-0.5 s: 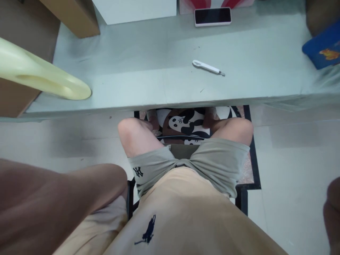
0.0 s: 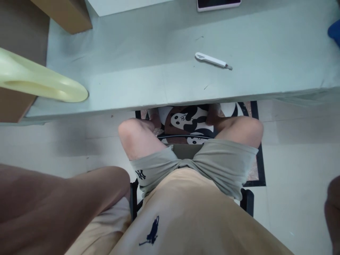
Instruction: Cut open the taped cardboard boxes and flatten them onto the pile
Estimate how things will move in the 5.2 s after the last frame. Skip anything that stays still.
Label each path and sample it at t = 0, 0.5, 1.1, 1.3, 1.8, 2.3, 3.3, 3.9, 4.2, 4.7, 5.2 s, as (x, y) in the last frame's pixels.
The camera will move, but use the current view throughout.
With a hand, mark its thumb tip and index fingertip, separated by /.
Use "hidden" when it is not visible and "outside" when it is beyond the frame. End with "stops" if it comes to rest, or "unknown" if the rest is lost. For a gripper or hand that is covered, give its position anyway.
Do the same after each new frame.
small brown cardboard box with clear tape: (70, 16) (70, 16) outside outside outside (121, 8) (154, 42) (158, 44) (158, 41) (158, 46) (154, 39)
smartphone in a pink case: (219, 4) (219, 4) (219, 4) (219, 4) (219, 4) (219, 4) (219, 4) outside (216, 3) (213, 14) (217, 13)

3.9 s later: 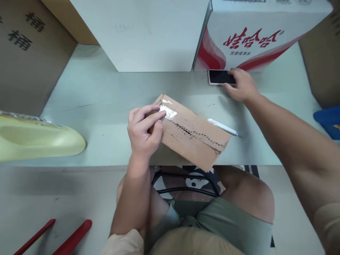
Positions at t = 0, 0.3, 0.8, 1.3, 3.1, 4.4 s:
smartphone in a pink case: (223, 77) (224, 78) (221, 83) (224, 83) (219, 83) (220, 85)
right hand: (218, 84)/(224, 75) (218, 86)/(220, 77) (220, 88)/(228, 80) (221, 85)/(228, 80) (218, 94)/(217, 72) (218, 96)/(215, 78)

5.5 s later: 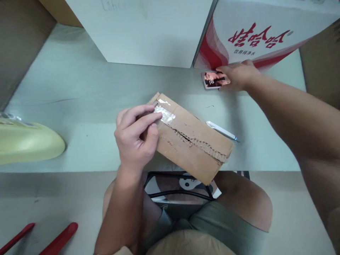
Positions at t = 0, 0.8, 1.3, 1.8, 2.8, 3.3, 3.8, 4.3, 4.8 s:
small brown cardboard box with clear tape: (191, 138) (189, 138) (168, 123) (200, 88) (211, 112) (211, 114) (203, 118) (203, 120) (204, 121)
white utility knife: (223, 131) (227, 139) (230, 144) (230, 170) (247, 148) (309, 159) (327, 201) (271, 190) (271, 189)
smartphone in a pink case: (218, 79) (233, 81) stops
right hand: (212, 88)/(216, 73) (215, 136)/(213, 134) (207, 146)/(198, 140) (206, 155)/(199, 128) (220, 143)/(217, 130) (244, 149)/(246, 117) (263, 167)/(250, 159) (232, 161)/(230, 158) (230, 160)/(227, 158)

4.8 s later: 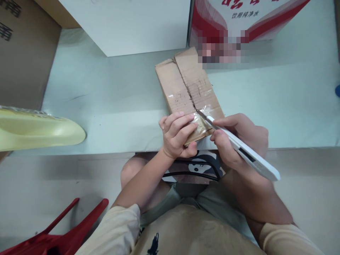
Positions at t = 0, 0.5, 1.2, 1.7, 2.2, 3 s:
small brown cardboard box with clear tape: (189, 96) (189, 96) (190, 95) (192, 95) (196, 96) (169, 84)
white utility knife: (242, 147) (248, 149) (263, 152) (285, 155) (249, 126) (229, 110)
left hand: (197, 146)/(197, 126) (197, 145)/(197, 127) (197, 145)/(198, 126) (199, 145)/(195, 126) (199, 144)/(190, 118) (139, 118)/(145, 99)
right hand: (213, 130)/(212, 129) (216, 130)/(214, 131) (223, 134)/(219, 137) (235, 137)/(226, 139) unknown

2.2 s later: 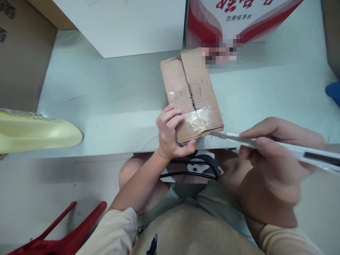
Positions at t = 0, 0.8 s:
small brown cardboard box with clear tape: (191, 96) (165, 85)
white utility knife: (243, 125) (225, 110)
left hand: (195, 143)/(186, 117) (135, 119)/(141, 100)

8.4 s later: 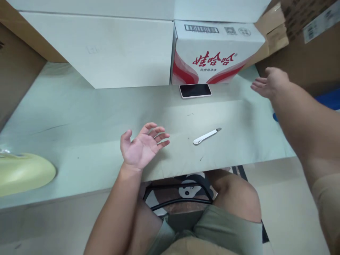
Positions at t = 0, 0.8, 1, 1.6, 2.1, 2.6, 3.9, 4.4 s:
open brown cardboard box with notched flaps: (35, 41) (35, 41) (35, 41) (35, 41) (35, 41) (35, 41) outside (76, 117)
white utility knife: (207, 136) (207, 136) (207, 136) (207, 136) (207, 136) (202, 137) outside (126, 128)
left hand: (128, 127)/(152, 127) (110, 138)/(142, 131) (117, 132)/(147, 125) (148, 127)/(163, 121) (133, 129)/(148, 120) (56, 150)/(82, 129) (34, 149)/(57, 148) (57, 196)/(73, 190)
right hand: (263, 76)/(259, 75) (196, 124)/(196, 119) (184, 139)/(184, 131) (181, 148)/(178, 141) (183, 147)/(182, 143) (192, 143)/(199, 146) outside/(11, 50) (108, 128)/(120, 135)

